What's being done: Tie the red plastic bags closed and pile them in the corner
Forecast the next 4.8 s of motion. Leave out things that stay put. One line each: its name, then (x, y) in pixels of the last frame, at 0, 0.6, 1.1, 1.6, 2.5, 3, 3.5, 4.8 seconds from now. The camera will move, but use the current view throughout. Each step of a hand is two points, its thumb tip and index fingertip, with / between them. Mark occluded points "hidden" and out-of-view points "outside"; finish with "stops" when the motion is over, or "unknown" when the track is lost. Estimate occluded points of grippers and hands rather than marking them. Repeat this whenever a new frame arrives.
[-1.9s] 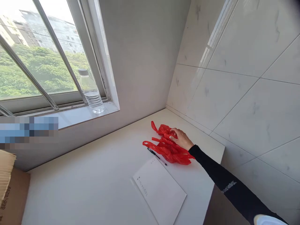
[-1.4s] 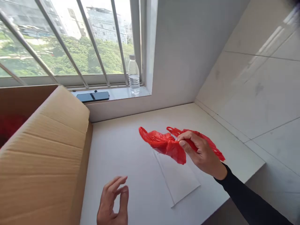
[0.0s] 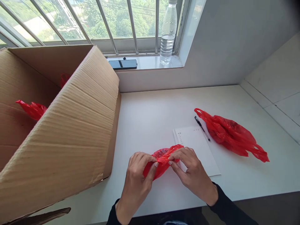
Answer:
red plastic bag: (162, 161) (163, 166) (164, 165) (163, 167) (156, 174) (157, 176) (156, 174) (155, 198)
left hand: (156, 165)/(156, 165) (146, 164)/(147, 164) (155, 165)/(159, 163) (143, 167)/(145, 163) (149, 184)/(140, 178) (149, 183)/(145, 174) (142, 178)/(144, 168) (197, 210)/(185, 187)
right hand: (174, 161)/(171, 162) (181, 158)/(181, 161) (184, 159)/(183, 163) (187, 157)/(186, 156) unknown

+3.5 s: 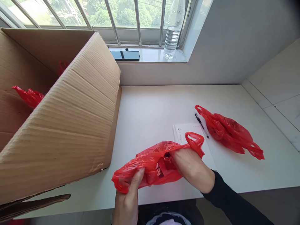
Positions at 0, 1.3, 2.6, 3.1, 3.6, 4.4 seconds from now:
red plastic bag: (155, 166) (155, 185) (150, 185) (154, 174) (158, 166) (159, 163)
left hand: (141, 168)/(143, 160) (195, 197)/(183, 177) (176, 179)/(180, 156) unknown
right hand: (176, 157)/(169, 162) (188, 195)/(179, 189) unknown

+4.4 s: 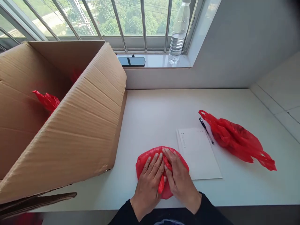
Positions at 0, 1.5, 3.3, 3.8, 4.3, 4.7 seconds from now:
red plastic bag: (162, 167) (168, 153) hidden hidden hidden hidden
red plastic bag: (232, 140) (232, 140) (232, 140) (227, 124) (214, 150) (182, 169)
left hand: (161, 176)/(168, 160) (159, 172)/(158, 168) unknown

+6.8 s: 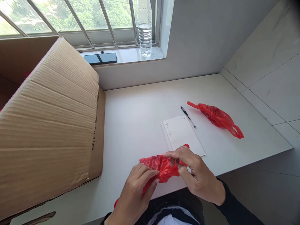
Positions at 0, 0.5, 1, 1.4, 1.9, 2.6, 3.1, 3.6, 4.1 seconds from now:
red plastic bag: (161, 169) (159, 163) (154, 158) (152, 161) stops
left hand: (155, 180)/(160, 176) (155, 168)/(158, 169) (151, 165)/(152, 168) (135, 159)/(137, 163) (132, 157)/(134, 157) (143, 169)/(145, 164) (141, 171)/(139, 160) (132, 168)/(136, 163) (109, 174)/(113, 171)
right hand: (181, 166)/(164, 159) (166, 167)/(164, 169) (160, 166)/(159, 167) (163, 164)/(164, 159) (159, 168)/(158, 168) (156, 168)/(156, 164) (162, 159)/(160, 151) (168, 156)/(165, 149) (183, 149)/(184, 136)

